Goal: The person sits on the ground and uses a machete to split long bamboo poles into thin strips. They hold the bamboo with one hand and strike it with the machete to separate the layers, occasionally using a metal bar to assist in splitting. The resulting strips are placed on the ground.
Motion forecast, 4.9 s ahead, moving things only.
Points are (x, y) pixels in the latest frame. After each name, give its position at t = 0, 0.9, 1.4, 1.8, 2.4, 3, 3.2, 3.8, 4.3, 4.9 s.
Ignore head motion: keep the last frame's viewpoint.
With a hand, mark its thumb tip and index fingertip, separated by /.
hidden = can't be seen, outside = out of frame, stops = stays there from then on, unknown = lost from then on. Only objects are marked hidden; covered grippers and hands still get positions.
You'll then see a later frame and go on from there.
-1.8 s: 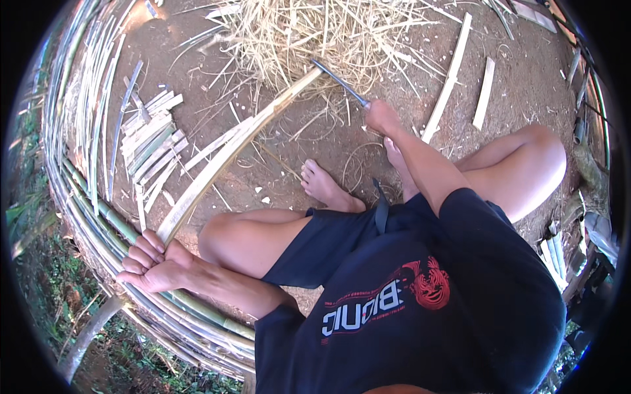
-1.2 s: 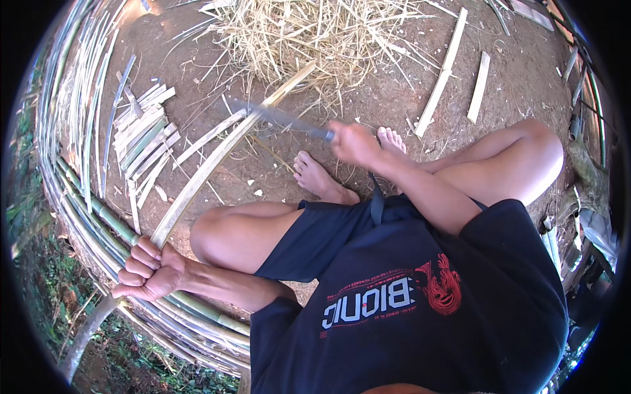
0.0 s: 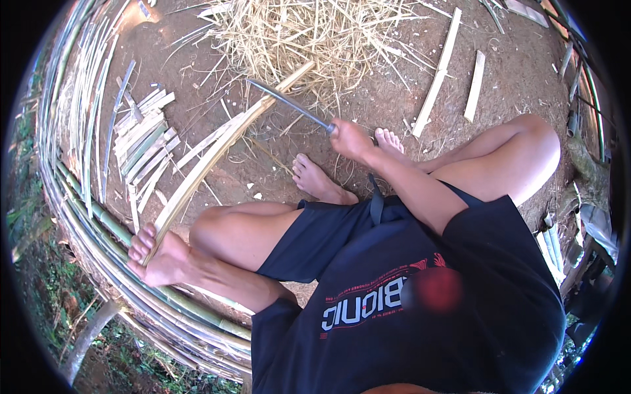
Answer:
long flat bamboo slat: (219, 152) (211, 148) (211, 149) (213, 148) (209, 155) stops
steel machete: (296, 106) (309, 92) (323, 84) (330, 83) (288, 111) (302, 90) (311, 79) (324, 85) (296, 94) (315, 81)
right hand: (331, 135)/(331, 133) (336, 117)/(338, 117) (347, 113)/(349, 113) (339, 113)/(345, 115) (329, 135)/(328, 132) (338, 115)/(339, 117) (344, 105)/(344, 104) (343, 119)/(346, 120) (338, 121)/(334, 117) (346, 105)/(347, 103)

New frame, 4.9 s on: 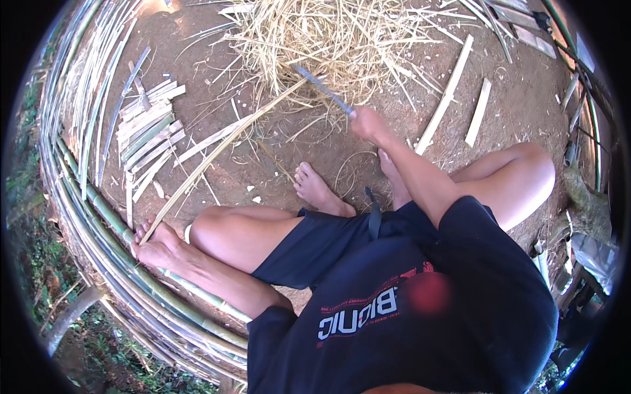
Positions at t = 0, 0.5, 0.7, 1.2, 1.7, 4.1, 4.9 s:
long flat bamboo slat: (216, 152) (216, 156) (215, 154) (180, 184) (235, 5) hidden (329, 22)
steel machete: (328, 93) (351, 97) (350, 96) (336, 103) hidden (375, 89) (289, 63)
left hand: (132, 237)/(137, 241) (125, 249)/(137, 246) (115, 248)/(138, 254) (77, 268)/(114, 276) unknown
right hand: (355, 120)/(356, 118) (363, 125)/(367, 129) (364, 129)/(367, 127) (280, 129)/(281, 96) (233, 32)/(233, 31) (409, 144)/(413, 144) (353, 100)/(366, 101)

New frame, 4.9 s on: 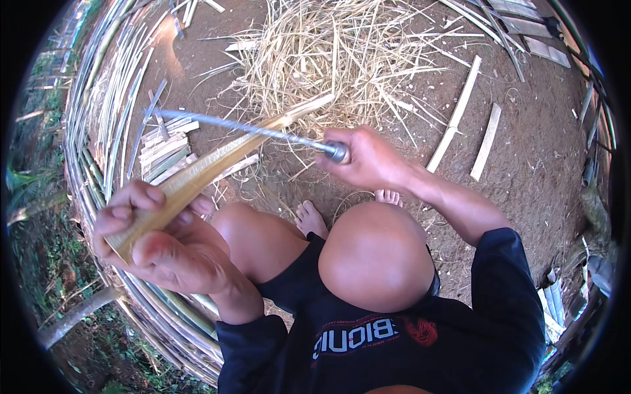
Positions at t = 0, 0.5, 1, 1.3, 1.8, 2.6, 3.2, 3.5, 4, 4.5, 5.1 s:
long flat bamboo slat: (229, 155) (253, 154) (258, 169) (256, 177) (253, 169) (261, 177) (255, 179) (254, 168) (248, 159) (249, 150) (234, 143)
steel machete: (261, 131) (278, 141) (279, 160) (258, 188) (261, 147) (266, 174) (261, 181) (270, 155) (295, 116) (293, 138) (340, 114)
left hand: (140, 260)/(119, 199) (188, 304)/(155, 252) (199, 317)/(164, 269) (202, 316)/(167, 273) (196, 328)/(161, 289) (208, 329)/(174, 287) (180, 317)/(157, 281) (169, 304)/(152, 265) (147, 282)/(138, 250) (135, 257)/(132, 229) (114, 243)/(115, 219)
right hand: (321, 162)/(336, 161) (347, 164)/(346, 163) (339, 164)/(339, 161) (336, 164)/(333, 159) (342, 158)/(337, 152) (335, 158)/(327, 156) (339, 152)/(334, 153) (339, 144)/(337, 144) (344, 131)/(339, 131) (350, 130)/(344, 126) (378, 135)/(376, 134)

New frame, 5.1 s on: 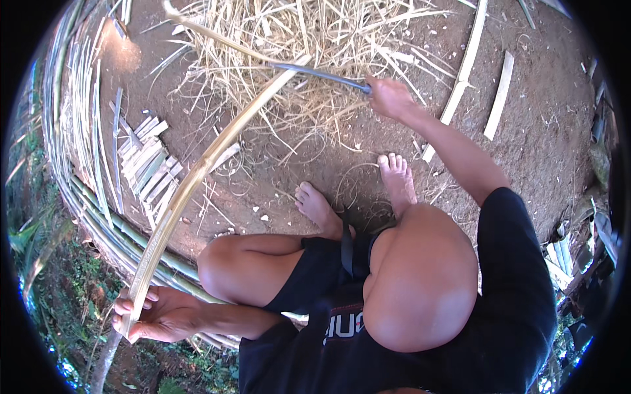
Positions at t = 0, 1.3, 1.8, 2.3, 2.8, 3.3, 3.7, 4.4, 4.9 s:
steel machete: (325, 76) (311, 85) (271, 127) (290, 120) (285, 96) (325, 83) (336, 81) (285, 108) (331, 68)
left hand: (131, 344)/(119, 317) (134, 364)/(120, 336) (133, 358)/(121, 331) (126, 354)/(119, 333) (125, 352)/(116, 327) (122, 346)/(117, 325) (114, 331)/(114, 311) (117, 318)/(124, 303) (114, 313)/(117, 298)
right hand: (375, 97)/(373, 95) (353, 111)/(347, 107) (329, 141)/(322, 137) (345, 131)/(340, 129) (339, 121)/(332, 117) (363, 112)/(357, 108) (376, 100)/(374, 97) (347, 124)/(338, 120) (368, 100)/(362, 95)

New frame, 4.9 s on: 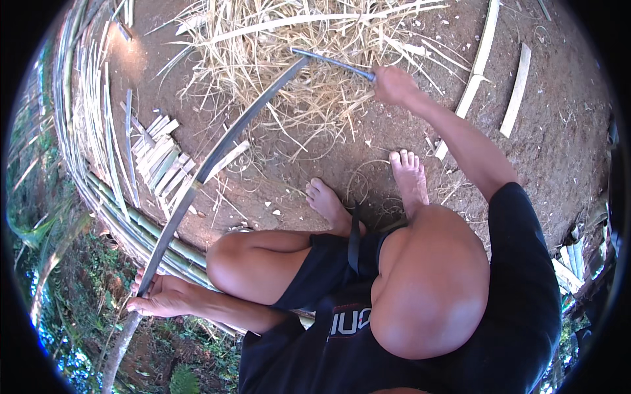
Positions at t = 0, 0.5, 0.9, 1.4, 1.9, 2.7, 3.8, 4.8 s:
long flat bamboo slat: (208, 165) (212, 168) (213, 169) (207, 183) (216, 177) (223, 179) (228, 172) (225, 168)
steel machete: (337, 62) (337, 64) (338, 68) (322, 76) (305, 112) (343, 80) (322, 86) (324, 76)
left hand: (129, 311)/(132, 297) (132, 313)/(138, 302) (132, 320)/(137, 305) (142, 342)/(150, 323) (147, 352)/(147, 321) (141, 348)/(155, 326) (135, 348)/(161, 332) (133, 337)/(157, 325)
right hand: (378, 95)/(371, 89) (374, 94)/(369, 93) (382, 98)/(377, 95) (369, 107)/(362, 104) (365, 135)/(357, 129) (380, 119)/(373, 110) (370, 110)/(363, 104) (369, 111)/(360, 107)

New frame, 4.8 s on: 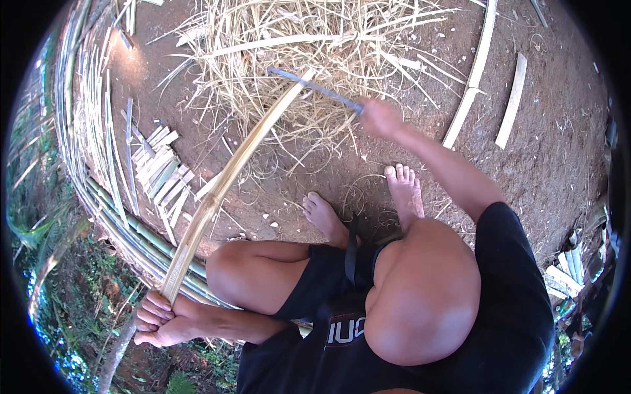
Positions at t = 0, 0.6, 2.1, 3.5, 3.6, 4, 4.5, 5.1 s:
long flat bamboo slat: (225, 180) (224, 177) (228, 181) (261, 195) (259, 198) (251, 209) (253, 315) (264, 323)
steel machete: (321, 90) (341, 81) (347, 78) (352, 91) (327, 125) (367, 87) (328, 93) (339, 207)
left hand: (133, 342)/(157, 330) (128, 336)/(156, 328) (138, 353)/(164, 342) outside/(211, 364) outside/(211, 366) outside/(209, 375) outside/(256, 380) outside/(305, 377)
right hand: (365, 124)/(357, 120) (371, 117)/(367, 113) (380, 113)/(377, 108) (388, 130)/(383, 126) (381, 148)/(375, 144) (405, 122)/(405, 118) (425, 140)/(427, 134) (384, 271)/(401, 272)

